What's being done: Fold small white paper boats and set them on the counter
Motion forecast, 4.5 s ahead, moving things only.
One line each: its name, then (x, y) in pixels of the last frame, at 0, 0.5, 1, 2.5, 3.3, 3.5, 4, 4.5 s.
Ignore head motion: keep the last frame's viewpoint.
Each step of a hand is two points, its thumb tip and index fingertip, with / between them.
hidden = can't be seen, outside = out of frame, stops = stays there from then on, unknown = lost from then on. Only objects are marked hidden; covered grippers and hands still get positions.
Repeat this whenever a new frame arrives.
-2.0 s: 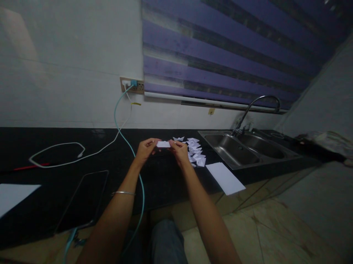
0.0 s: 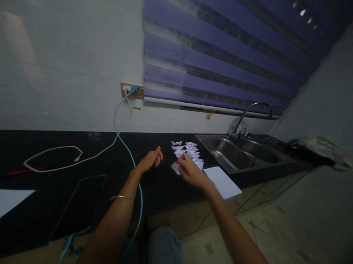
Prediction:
small white paper boat: (176, 168) (190, 182) (186, 173) (185, 169) stops
left hand: (160, 148)/(161, 160) (167, 155)/(164, 164) (167, 156)/(164, 164) (170, 160)/(166, 166) stops
right hand: (179, 168)/(176, 167) (195, 183)/(193, 184) (190, 172)/(191, 175) (218, 185)/(217, 181) (221, 186)/(219, 183) (222, 185)/(219, 180) (223, 186)/(219, 181) (230, 199)/(222, 186)

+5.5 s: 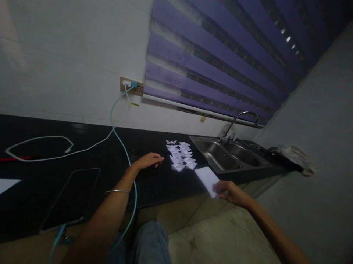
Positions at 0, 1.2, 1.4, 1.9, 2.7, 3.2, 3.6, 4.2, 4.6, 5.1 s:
white paper sheet: (208, 180) (215, 175) (224, 162) (172, 142) (158, 138) (157, 146) (157, 141) stops
left hand: (164, 159)/(160, 164) (163, 157)/(160, 164) (163, 157)/(160, 163) (155, 142)/(162, 147) (150, 134)/(154, 140) (151, 136)/(157, 141) (159, 141)/(160, 141) (160, 140)/(158, 141) (160, 141)/(157, 141) (160, 143)/(158, 143)
right hand: (217, 197)/(214, 192) (226, 181)/(225, 181) (240, 171)/(240, 169) (186, 153)/(184, 153) (164, 137)/(161, 136) (163, 139)/(159, 138) (168, 134)/(164, 135) (163, 136)/(162, 141) stops

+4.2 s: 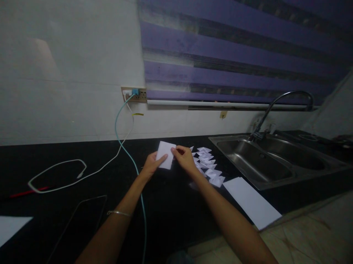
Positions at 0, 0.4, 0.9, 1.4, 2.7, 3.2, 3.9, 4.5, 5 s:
left hand: (170, 155)/(168, 154) (170, 156)/(168, 154) (171, 159)/(170, 157) (171, 158)/(170, 158) (164, 154)/(164, 163) (161, 150)/(161, 161) (160, 150)/(161, 156) (160, 157)/(164, 151) (158, 156)/(163, 153)
right hand: (173, 149)/(173, 155) (173, 149)/(174, 156) (175, 148)/(174, 154) (173, 151)/(171, 154) (172, 153)/(172, 158) (169, 155)/(173, 162) (169, 159)/(170, 162) (171, 154)/(168, 150) (172, 154)/(168, 152)

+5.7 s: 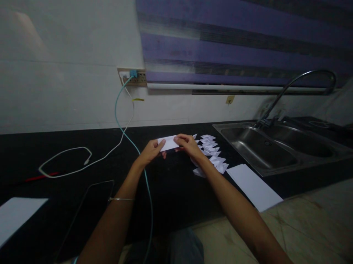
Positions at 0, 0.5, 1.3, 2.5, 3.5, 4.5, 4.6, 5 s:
left hand: (168, 141)/(166, 151) (165, 138)/(165, 146) (165, 139)/(165, 147) (169, 141)/(169, 147) (171, 146)/(171, 153) (174, 149)/(172, 154) (173, 148)/(171, 153) (172, 146)/(171, 153)
right hand: (176, 139)/(173, 140) (171, 145)/(177, 147) (170, 153)/(173, 150) (172, 144)/(170, 147) (173, 144)/(172, 141) (179, 143)/(174, 144) (177, 142)/(173, 143) (174, 143)/(174, 142)

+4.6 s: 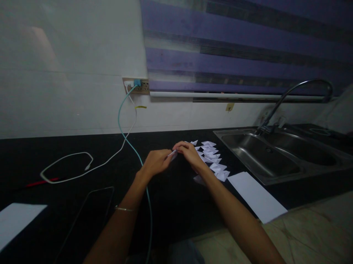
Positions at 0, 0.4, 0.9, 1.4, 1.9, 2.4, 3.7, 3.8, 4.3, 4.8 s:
left hand: (174, 155)/(172, 159) (173, 153)/(172, 159) (172, 151)/(169, 160) (168, 146)/(167, 149) (168, 149)/(168, 147) (171, 149)/(172, 154) (169, 148)/(173, 150) (169, 148)/(174, 150) (170, 148)/(174, 150) (162, 140)/(173, 148)
right hand: (178, 148)/(174, 149) (176, 149)/(175, 149) (174, 150)/(174, 151) (173, 149)/(174, 152) (175, 149)/(174, 143) (178, 145)/(177, 137) (175, 149)/(176, 144) (176, 148)/(177, 144) (176, 148)/(178, 144) (177, 150)/(176, 148)

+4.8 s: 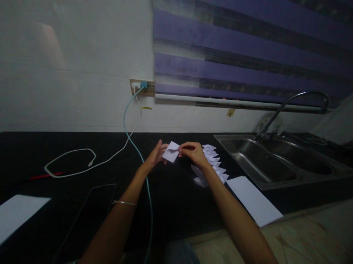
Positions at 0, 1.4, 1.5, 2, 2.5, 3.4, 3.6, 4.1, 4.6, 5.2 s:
left hand: (166, 141)/(176, 149) (179, 153)/(178, 160) (179, 153)/(178, 161) (177, 151)/(176, 154) (177, 152)/(176, 157) (176, 149)/(175, 155) (177, 152)/(178, 152) (178, 152)/(181, 149) (176, 151)/(178, 151) (177, 153)/(174, 149)
right hand: (179, 151)/(179, 149) (177, 150)/(177, 151) (177, 149)/(177, 152) (177, 148)/(176, 150) (176, 147)/(176, 153) (176, 149)/(177, 153) (180, 146)/(180, 152) (181, 148)/(182, 150) (178, 148)/(179, 153) (178, 152)/(179, 156)

